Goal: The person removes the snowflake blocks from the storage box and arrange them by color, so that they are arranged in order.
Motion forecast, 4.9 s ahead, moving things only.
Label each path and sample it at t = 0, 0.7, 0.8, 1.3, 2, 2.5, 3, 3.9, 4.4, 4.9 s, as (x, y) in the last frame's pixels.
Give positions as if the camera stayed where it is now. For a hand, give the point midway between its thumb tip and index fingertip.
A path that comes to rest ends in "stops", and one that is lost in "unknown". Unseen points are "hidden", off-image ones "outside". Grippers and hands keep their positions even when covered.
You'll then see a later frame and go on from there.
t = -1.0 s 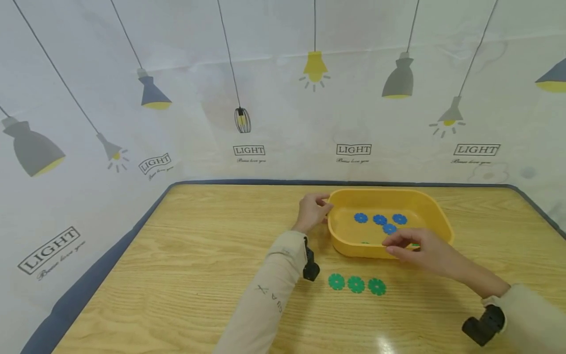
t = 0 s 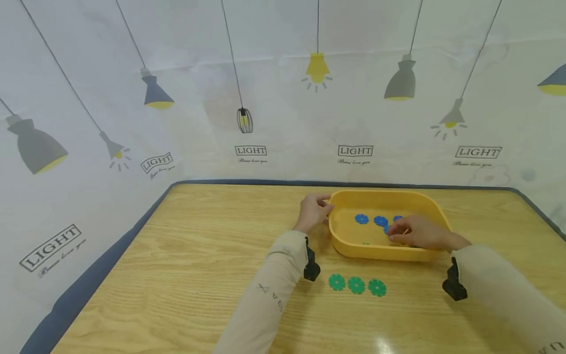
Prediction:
green snowflake block: (366, 244) (366, 244) (366, 244) (365, 243) (362, 241) (360, 236) (362, 233) (362, 235) (369, 235) (381, 230)
right hand: (384, 233) (380, 239) (379, 239) (370, 240) (358, 240) (356, 232) (357, 226) (357, 233) (364, 229) (376, 223)

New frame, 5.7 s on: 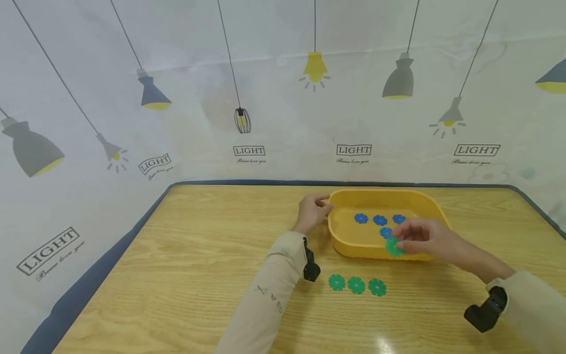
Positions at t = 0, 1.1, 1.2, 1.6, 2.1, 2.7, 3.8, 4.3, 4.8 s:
green snowflake block: (395, 247) (402, 286) (401, 286) (399, 287) stops
right hand: (391, 239) (395, 275) (394, 275) (390, 276) (388, 278) (397, 258) (390, 224) (388, 232) (388, 239)

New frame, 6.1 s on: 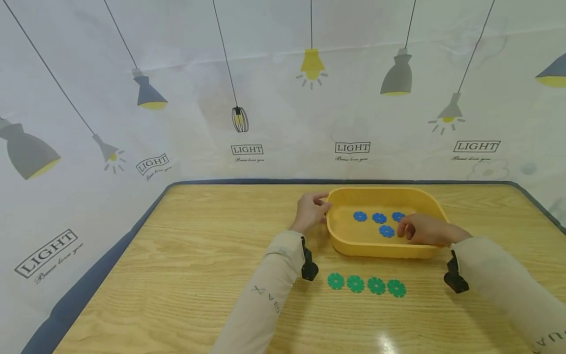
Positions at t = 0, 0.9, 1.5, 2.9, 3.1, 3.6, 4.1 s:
green snowflake block: hidden (403, 239) (396, 236) (392, 232) (390, 231) (394, 221) (404, 225)
right hand: (399, 237) (390, 226) (389, 232) (386, 229) (385, 225) (389, 214) (399, 218)

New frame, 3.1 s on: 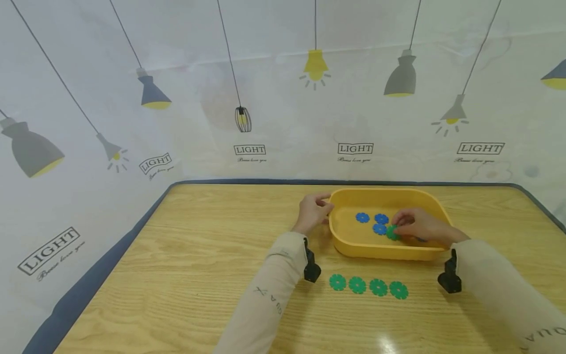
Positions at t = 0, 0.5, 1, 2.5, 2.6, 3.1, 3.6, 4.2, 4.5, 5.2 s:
green snowflake block: (393, 232) (397, 222) (407, 226) (421, 287) (420, 287) (420, 291) stops
right hand: (388, 226) (392, 215) (402, 219) (414, 276) (413, 277) (411, 279) (411, 276) (414, 244) (406, 216) (395, 207)

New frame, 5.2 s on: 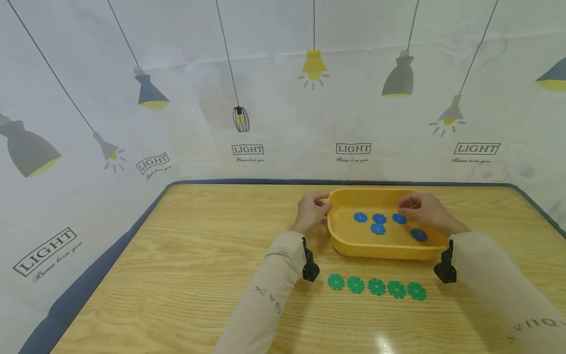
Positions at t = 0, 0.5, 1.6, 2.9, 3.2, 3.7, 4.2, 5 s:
blue snowflake block: (399, 218) (399, 219) (398, 221) (398, 219) (398, 214) (392, 220) (373, 250) (340, 293)
right hand: (393, 207) (391, 208) (389, 218) (390, 214) (391, 208) (385, 213) (365, 243) (334, 283)

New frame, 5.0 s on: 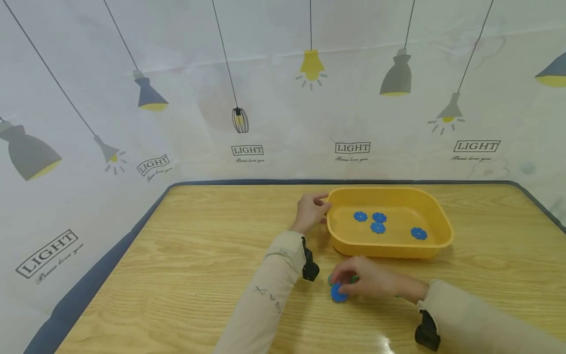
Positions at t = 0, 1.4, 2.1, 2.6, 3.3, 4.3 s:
right hand: (333, 283) (328, 291) (346, 255) (369, 223) (372, 217) (369, 224)

